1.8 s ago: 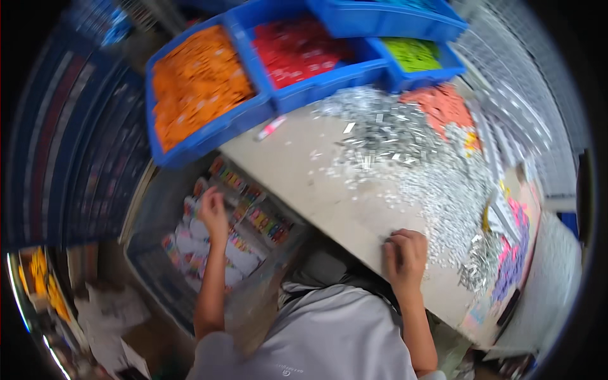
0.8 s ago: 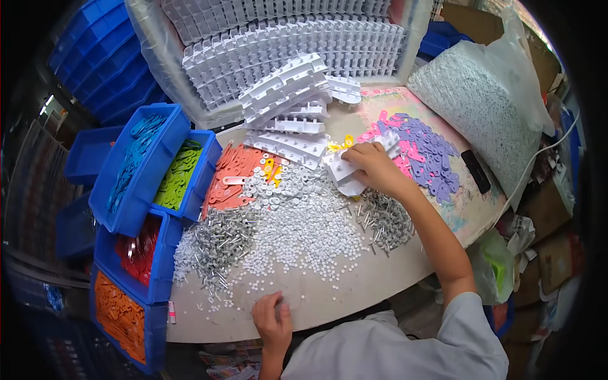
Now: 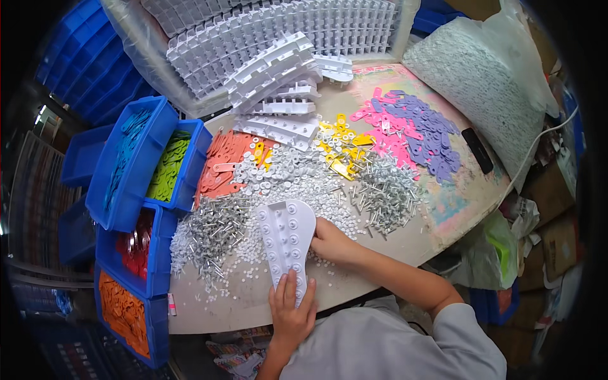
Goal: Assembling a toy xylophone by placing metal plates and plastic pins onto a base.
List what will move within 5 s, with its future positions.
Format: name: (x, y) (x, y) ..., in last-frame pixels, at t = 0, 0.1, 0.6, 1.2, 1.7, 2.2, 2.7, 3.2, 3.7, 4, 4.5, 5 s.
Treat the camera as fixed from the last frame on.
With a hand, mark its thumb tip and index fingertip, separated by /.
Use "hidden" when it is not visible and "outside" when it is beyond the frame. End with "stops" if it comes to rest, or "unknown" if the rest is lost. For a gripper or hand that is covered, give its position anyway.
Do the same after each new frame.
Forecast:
white plastic xylophone base: (286, 244) (286, 244) (289, 243) (300, 251) stops
left hand: (313, 303)/(312, 282) (315, 302)/(314, 279) (329, 298)/(321, 271) (246, 248)/(241, 245) (238, 240)/(237, 234) (276, 226)/(273, 219) (287, 219)/(284, 215) (295, 223)/(292, 219) (234, 253)/(230, 253) (229, 256)/(228, 256) (290, 247)/(285, 242) (305, 247)/(299, 245)
right hand: (301, 240)/(288, 233) (309, 234)/(301, 229) (343, 202)/(348, 199) (344, 205)/(346, 201) (339, 201)/(334, 196) (297, 207)/(283, 195) (341, 184)/(337, 179) (340, 189)/(340, 185) (314, 217)/(310, 210) (302, 233)/(300, 226) (347, 192)/(346, 184) (348, 192)/(349, 189)

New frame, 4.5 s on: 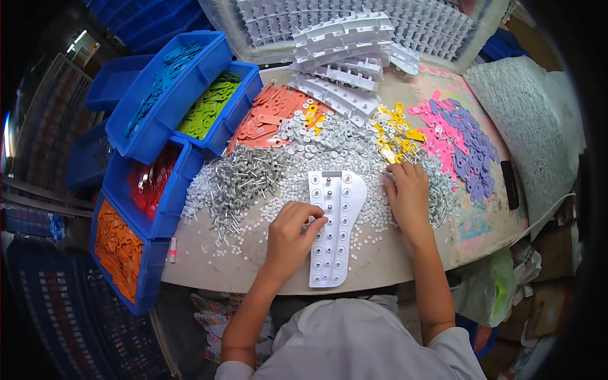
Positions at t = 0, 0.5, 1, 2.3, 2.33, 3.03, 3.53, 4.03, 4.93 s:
left hand: (321, 219)/(317, 213) (335, 223)/(331, 219) (265, 208)/(268, 201) (331, 246)/(328, 239) (332, 247)/(329, 240) (254, 194)/(251, 189) (281, 229)/(277, 227) (323, 273)/(323, 267) (316, 186)/(310, 179)
right hand: (388, 180)/(390, 172) (388, 180)/(390, 178) (374, 193)/(373, 184) (399, 223)/(401, 219) (399, 223)/(402, 219) (379, 237)/(380, 233) (336, 265)/(333, 261) (347, 252)/(342, 241) (350, 195)/(349, 172)

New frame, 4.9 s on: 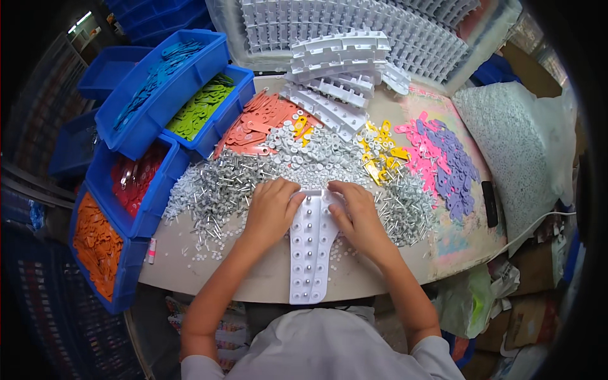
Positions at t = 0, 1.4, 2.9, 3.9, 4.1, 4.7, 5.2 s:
white plastic xylophone base: (312, 242) (314, 255) stops
left hand: (301, 196)/(296, 188) (304, 169)/(304, 165) (299, 162)/(297, 159) (298, 163)/(296, 159) (281, 180)/(275, 174) (297, 230)/(298, 224) (298, 224)/(296, 222)
right hand: (335, 206)/(336, 184) (358, 167)/(360, 164) (331, 212)/(328, 205) (332, 207)/(333, 203) (342, 195)/(344, 192) (352, 165)/(351, 160) (350, 181)/(348, 175)

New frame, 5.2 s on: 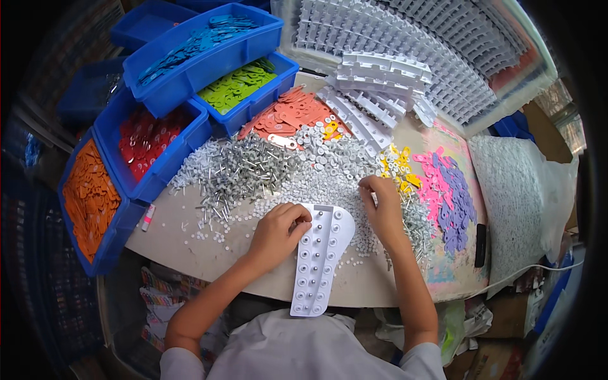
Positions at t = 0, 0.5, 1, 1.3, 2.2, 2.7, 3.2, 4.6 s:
left hand: (307, 224)/(305, 222) (312, 230)/(307, 225) (322, 165)/(317, 163) (320, 167)/(318, 164) (311, 202)/(313, 196) (305, 244)/(307, 240) stops
right hand: (363, 194)/(363, 188) (341, 231)/(342, 226) (348, 225)/(351, 221) (367, 189)/(368, 186) (347, 234)/(348, 227) (335, 246)/(337, 240) (347, 236)/(348, 232) (335, 249)/(337, 242)

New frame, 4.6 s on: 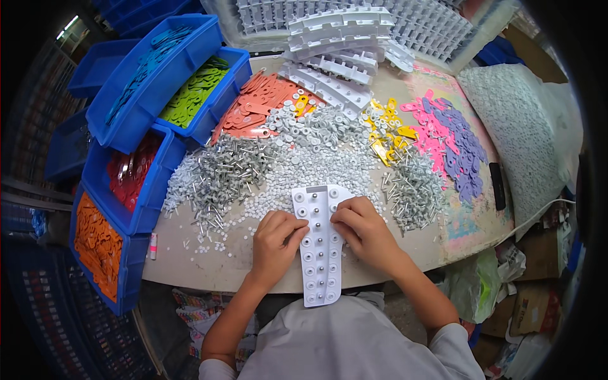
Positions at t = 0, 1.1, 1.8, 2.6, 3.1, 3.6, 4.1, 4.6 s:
left hand: (305, 230)/(304, 224) (295, 163)/(295, 155) (236, 246)/(235, 242) stops
right hand: (338, 228)/(338, 221) (425, 210)/(425, 207) (490, 200)/(501, 197) (511, 191)/(507, 197) (512, 191)/(505, 197) (510, 188)/(505, 191) stops

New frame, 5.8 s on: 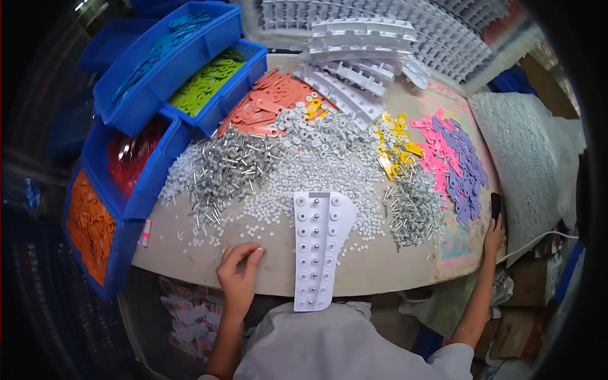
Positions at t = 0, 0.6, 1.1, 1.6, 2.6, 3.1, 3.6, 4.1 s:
left hand: (255, 252)/(255, 247) (257, 247)/(257, 244) (255, 247)/(255, 243) (258, 247)/(258, 244) (255, 246)/(254, 240) (264, 245)/(263, 243) (302, 254)/(303, 247) (302, 251)/(300, 246)
right hand: (492, 219)/(499, 212) (436, 209)/(438, 202) (448, 181)/(449, 176) (442, 182)/(443, 180) (422, 144)/(421, 137) (409, 140)/(412, 137) (348, 245)/(348, 240) (336, 250)/(337, 245)

